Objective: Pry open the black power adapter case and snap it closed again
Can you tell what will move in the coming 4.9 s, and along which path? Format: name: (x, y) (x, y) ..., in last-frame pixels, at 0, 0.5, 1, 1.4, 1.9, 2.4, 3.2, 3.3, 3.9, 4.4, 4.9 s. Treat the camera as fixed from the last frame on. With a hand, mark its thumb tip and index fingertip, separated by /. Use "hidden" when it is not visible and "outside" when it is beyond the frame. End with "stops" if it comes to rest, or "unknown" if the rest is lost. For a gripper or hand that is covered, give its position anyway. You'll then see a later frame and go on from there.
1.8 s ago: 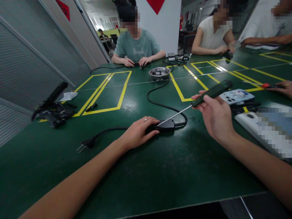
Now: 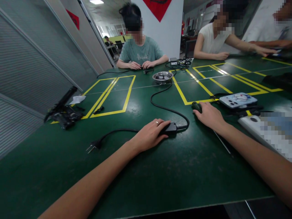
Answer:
black adapter top cover: (166, 128) (117, 113) (115, 113) (115, 110) (164, 135) (176, 127) (188, 104) (192, 104) (190, 106) (188, 108) (188, 108)
black adapter bottom shell: (167, 133) (118, 117) (117, 116) (119, 117) (119, 117) (119, 117) (119, 117) (119, 117) (119, 117) (119, 118) (166, 116)
adapter circuit board with black cords: (166, 130) (117, 114) (117, 113) (121, 114) (121, 114) (121, 114) (116, 115) (114, 113) (107, 108) (106, 108) (121, 109)
left hand: (167, 136)/(171, 122) (121, 117)/(119, 107) (121, 117)/(117, 109) (122, 116)/(117, 108) (166, 144)/(163, 130) (155, 136)/(154, 122) (120, 117)/(118, 113) (119, 116)/(116, 112) (114, 111)/(107, 106) (114, 110)/(106, 106) (127, 110)/(122, 106)
right hand: (194, 110)/(199, 104) (194, 110)/(199, 103) (196, 108)/(201, 100) (198, 105)/(200, 95) (177, 147)/(171, 122) (180, 132)/(177, 122) (192, 98)/(184, 100) (195, 98)/(187, 99) (175, 111)/(173, 101) (123, 121)/(120, 119) (170, 120)/(171, 119)

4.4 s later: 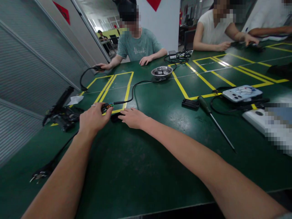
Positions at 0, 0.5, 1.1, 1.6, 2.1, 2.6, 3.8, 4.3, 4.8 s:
black adapter bottom shell: (119, 117) (168, 113) (168, 134) (167, 137) (168, 139) stops
adapter circuit board with black cords: (105, 108) (121, 107) (142, 116) (168, 133) (168, 134) (169, 135) stops
left hand: (114, 109)/(105, 105) (127, 109)/(121, 104) (147, 120)/(143, 112) (169, 142)/(169, 129) (168, 144)/(171, 130) (168, 143)/(173, 132) (154, 136)/(155, 136) (156, 138)/(157, 139) (157, 138)/(159, 138)
right hand: (123, 120)/(121, 118) (172, 117)/(173, 116) (178, 143)/(174, 138) (179, 134)/(174, 129) (179, 134)/(175, 132) (182, 134)/(179, 133) stops

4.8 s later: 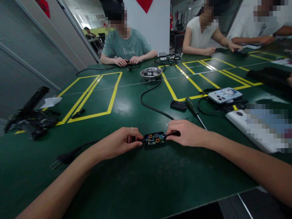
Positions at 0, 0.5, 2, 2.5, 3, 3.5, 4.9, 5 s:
green-handled screwdriver: (199, 118) (199, 118) (199, 118) (199, 118) (199, 118) (199, 118) (195, 105) (195, 103)
black adapter top cover: (178, 106) (178, 106) (168, 125) (168, 126) (163, 128) (152, 138) (158, 136) (158, 136)
left hand: (142, 143)/(145, 143) (143, 143)/(145, 142) (143, 144)/(145, 143) (143, 144)/(145, 143) (143, 144)/(144, 143) (142, 145)/(143, 144) (156, 146)/(165, 138) (156, 146)/(166, 139)
right hand: (168, 139)/(168, 137) (177, 116)/(175, 108) (170, 130)/(164, 114) (169, 131)/(162, 115) (166, 139)/(158, 117) (159, 145)/(152, 137) (189, 94)/(188, 100) (195, 87)/(192, 93)

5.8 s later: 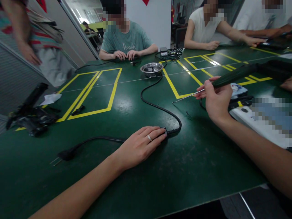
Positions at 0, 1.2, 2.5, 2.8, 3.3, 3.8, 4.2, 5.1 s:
green-handled screwdriver: (214, 84) (202, 97) (203, 96) (202, 97) (205, 96) (206, 95) (204, 93) (202, 95)
left hand: (157, 144)/(167, 136) (157, 144)/(167, 136) (156, 143)/(166, 136) (157, 143)/(167, 135) (157, 144)/(166, 135) (157, 143)/(165, 135) (158, 143)/(164, 132) (157, 142)/(164, 131)
right hand: (207, 81)/(210, 80) (202, 88)/(203, 91) (200, 89)/(202, 90) (200, 89)/(202, 90) (204, 86)/(205, 89) (204, 86)/(205, 89) (201, 85)/(200, 92) (216, 83)/(203, 85)

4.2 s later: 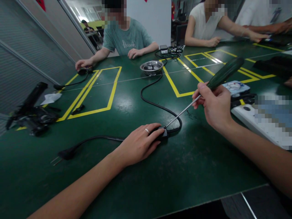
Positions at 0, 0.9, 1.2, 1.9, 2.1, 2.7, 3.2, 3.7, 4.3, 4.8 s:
green-handled screwdriver: (205, 91) (203, 93) (206, 92) (204, 93) (206, 93) (203, 94) (204, 92) (211, 88) (231, 76) (214, 86)
left hand: (158, 142)/(165, 131) (158, 141)/(164, 130) (158, 141)/(164, 130) (158, 142)/(164, 130) (158, 142)/(164, 130) (158, 142)/(164, 129) (158, 142)/(164, 130) (158, 141)/(164, 130) (146, 143)/(148, 131) (145, 135)/(148, 134)
right hand: (203, 83)/(201, 90) (218, 80)/(204, 83) (212, 81)/(206, 86) (220, 78)/(208, 82) (213, 78)/(207, 85) (212, 81)/(204, 83) (209, 81)/(205, 86) (220, 72)/(214, 75) (233, 67)/(234, 65) (229, 71)/(219, 73)

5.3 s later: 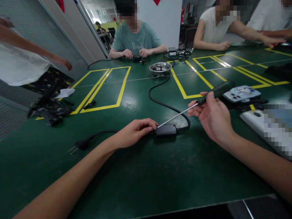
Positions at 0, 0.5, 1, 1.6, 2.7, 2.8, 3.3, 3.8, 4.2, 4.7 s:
green-handled screwdriver: (199, 103) (196, 105) (199, 104) (199, 105) (198, 107) (197, 105) (199, 106) (207, 112) (207, 117) (208, 121)
black adapter top cover: (166, 130) (166, 130) (166, 130) (166, 130) (166, 130) (166, 130) (166, 130) (166, 131) (150, 118) (108, 108)
black adapter bottom shell: (166, 135) (166, 135) (166, 135) (166, 135) (166, 135) (166, 135) (166, 135) (167, 137) (151, 124) (109, 112)
adapter circuit board with black cords: (166, 132) (166, 132) (166, 132) (166, 132) (166, 132) (166, 132) (166, 132) (166, 133) (150, 121) (108, 110)
left hand: (153, 128)/(158, 131) (155, 131)/(157, 133) (156, 139)/(158, 133) (154, 132)/(159, 132) (156, 132)/(159, 133) (156, 132)/(159, 133) (156, 132)/(159, 133) (165, 140)/(164, 132) (150, 126)/(153, 113) (115, 112)/(112, 107)
right hand: (211, 91)/(201, 94) (210, 92)/(200, 96) (204, 98)/(202, 95) (203, 99)/(199, 98) (206, 97)/(202, 94) (208, 97)/(202, 93) (205, 95)/(199, 102) (196, 96)/(197, 98) (194, 106)/(198, 105) (195, 106)/(199, 103)

